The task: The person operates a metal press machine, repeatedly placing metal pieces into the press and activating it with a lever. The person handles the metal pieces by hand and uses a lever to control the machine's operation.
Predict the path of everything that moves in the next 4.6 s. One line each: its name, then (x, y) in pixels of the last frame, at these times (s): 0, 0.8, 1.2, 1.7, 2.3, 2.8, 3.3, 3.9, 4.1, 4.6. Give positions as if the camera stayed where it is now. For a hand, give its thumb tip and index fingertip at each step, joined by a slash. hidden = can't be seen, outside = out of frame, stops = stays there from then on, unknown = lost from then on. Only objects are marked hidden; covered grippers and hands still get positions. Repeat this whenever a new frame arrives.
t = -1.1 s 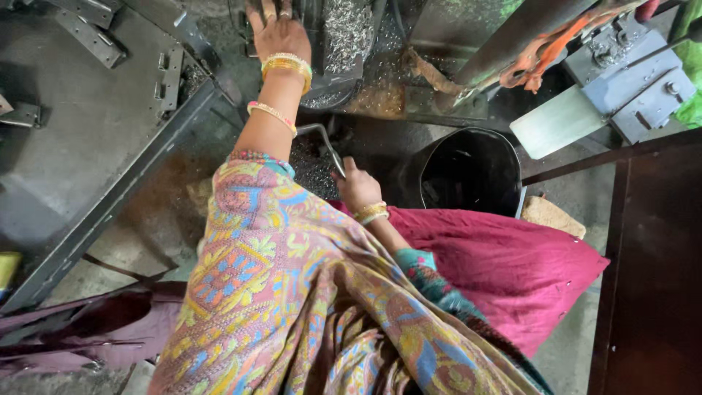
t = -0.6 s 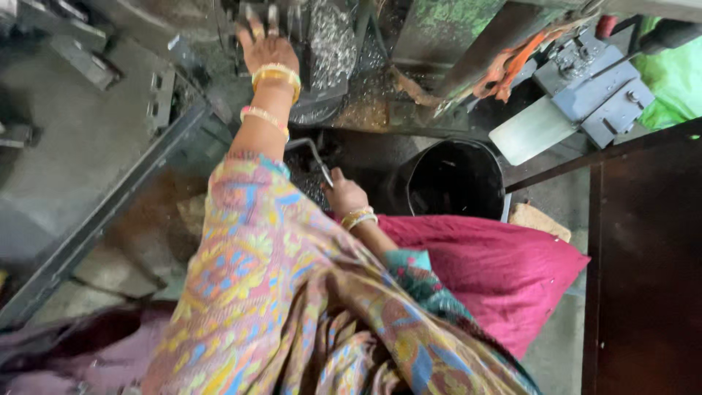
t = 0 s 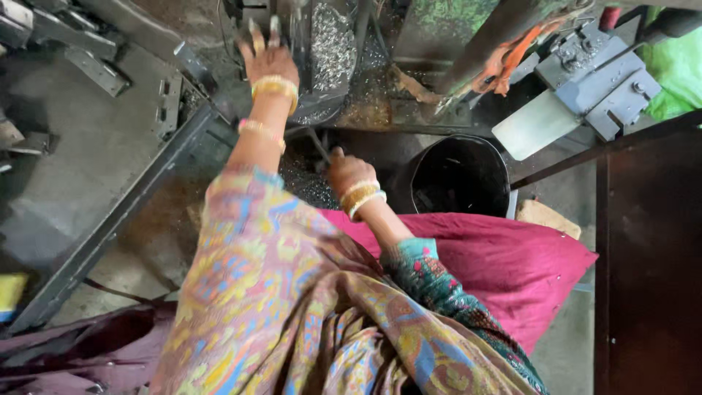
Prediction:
bent metal lever handle: (318, 144) (322, 147) (325, 157) (320, 152) (324, 143) (320, 147) (322, 149) (317, 154) (317, 154) (325, 144)
flat metal hinge plate: (257, 22) (261, 30) (261, 39) (252, 27) (258, 31) (252, 30) (264, 38) (256, 25) (254, 30) (261, 15)
left hand: (287, 63)/(284, 51) (301, 87)/(290, 83) (301, 77)/(285, 70) (283, 60)/(279, 58) (286, 69)/(278, 63) (284, 73)/(282, 73) (282, 66)/(281, 61) (275, 53)/(272, 44) (276, 57)/(274, 48) (285, 47)/(278, 30)
right hand: (334, 169)/(340, 164) (334, 168)/(340, 162) (332, 182)/(342, 171) (329, 174)/(341, 165) (326, 171)/(338, 164) (329, 174)/(340, 167) (327, 171)/(340, 163) (324, 181)/(336, 171) (325, 175)/(337, 167) (331, 165)/(343, 155)

